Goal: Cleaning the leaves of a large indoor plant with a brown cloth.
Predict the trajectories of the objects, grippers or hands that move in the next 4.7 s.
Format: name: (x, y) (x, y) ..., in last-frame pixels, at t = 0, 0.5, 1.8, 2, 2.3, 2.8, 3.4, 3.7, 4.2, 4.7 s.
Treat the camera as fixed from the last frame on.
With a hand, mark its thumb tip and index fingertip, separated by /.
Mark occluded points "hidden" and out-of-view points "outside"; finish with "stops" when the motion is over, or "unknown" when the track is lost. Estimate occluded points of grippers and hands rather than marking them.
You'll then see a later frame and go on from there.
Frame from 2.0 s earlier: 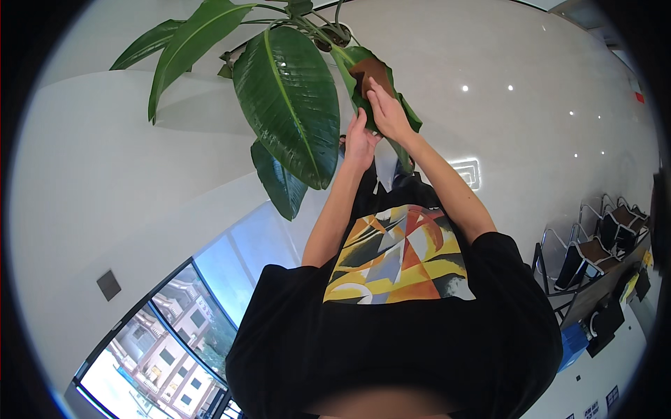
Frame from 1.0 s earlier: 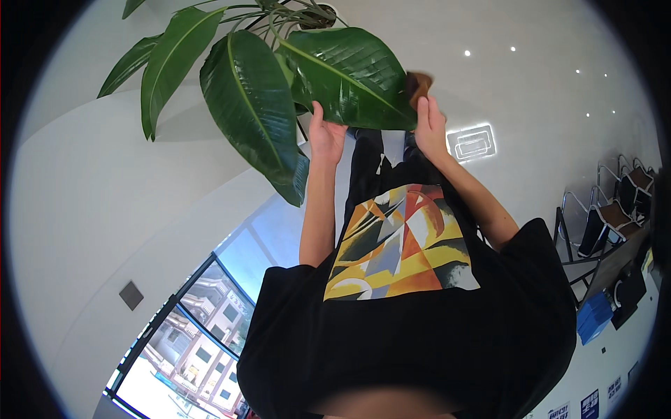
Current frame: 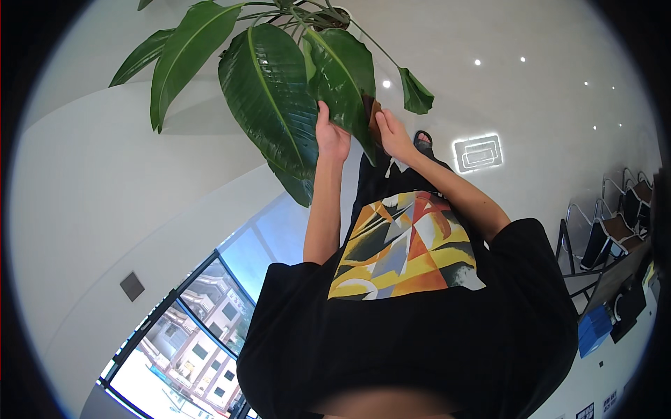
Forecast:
brown cloth: (372, 117) (371, 132) (386, 117) (348, 109) (355, 133) (348, 136) (322, 100) (316, 123) (337, 97) (331, 77)
large green plant leaf: (344, 84) (354, 80) (347, 108) (341, 99) (341, 99) (339, 100) (335, 90) (334, 89) (336, 94) (335, 101)
left hand: (319, 102)/(335, 89) (351, 113)/(349, 99) (337, 131)/(355, 122) (335, 131)/(354, 123) (325, 132)/(348, 123) (334, 139)/(350, 132) (342, 142)/(336, 124) (341, 144)/(323, 128) (342, 144)/(331, 125) (343, 146)/(334, 128)
right hand: (378, 113)/(376, 115) (379, 118)/(372, 122) (386, 110)/(385, 106) (349, 122)/(353, 118) (362, 140)/(358, 135) (357, 141)/(350, 137) (329, 112)/(327, 109) (327, 129)/(324, 128) (328, 99)/(336, 103) (323, 86)/(328, 89)

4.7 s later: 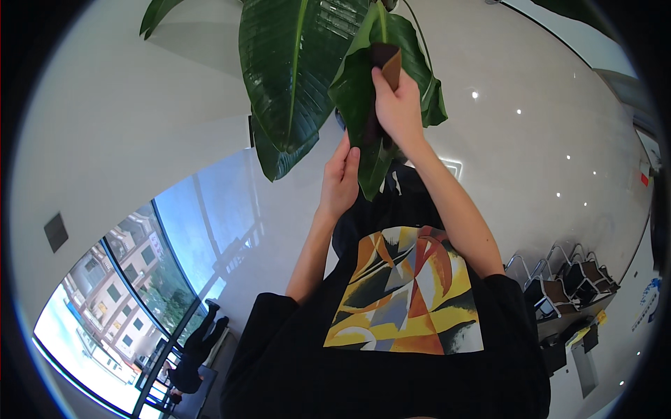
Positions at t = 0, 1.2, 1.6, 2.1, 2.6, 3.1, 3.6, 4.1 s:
brown cloth: (385, 67) (394, 98) (392, 79) (399, 54) (374, 42) (390, 97) (401, 89) (404, 92)
left hand: (358, 149)/(355, 123) (348, 148)/(350, 127) (348, 148)/(350, 130) (349, 155)/(349, 134) (352, 155)/(356, 137) (355, 151)/(358, 134) (347, 144)/(351, 130) (340, 142)/(344, 128)
right hand: (372, 73)/(372, 78) (398, 109)/(393, 93) (399, 95)/(391, 70) (407, 77)/(402, 44) (387, 66)/(377, 34) (395, 119)/(392, 84) (403, 113)/(400, 80) (406, 112)/(400, 83)

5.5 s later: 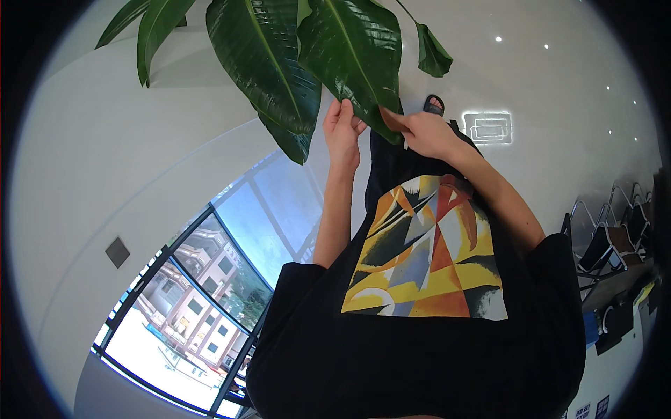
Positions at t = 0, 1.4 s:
brown cloth: (391, 119) (441, 108)
right hand: (409, 128)/(387, 106) (439, 88)/(430, 90)

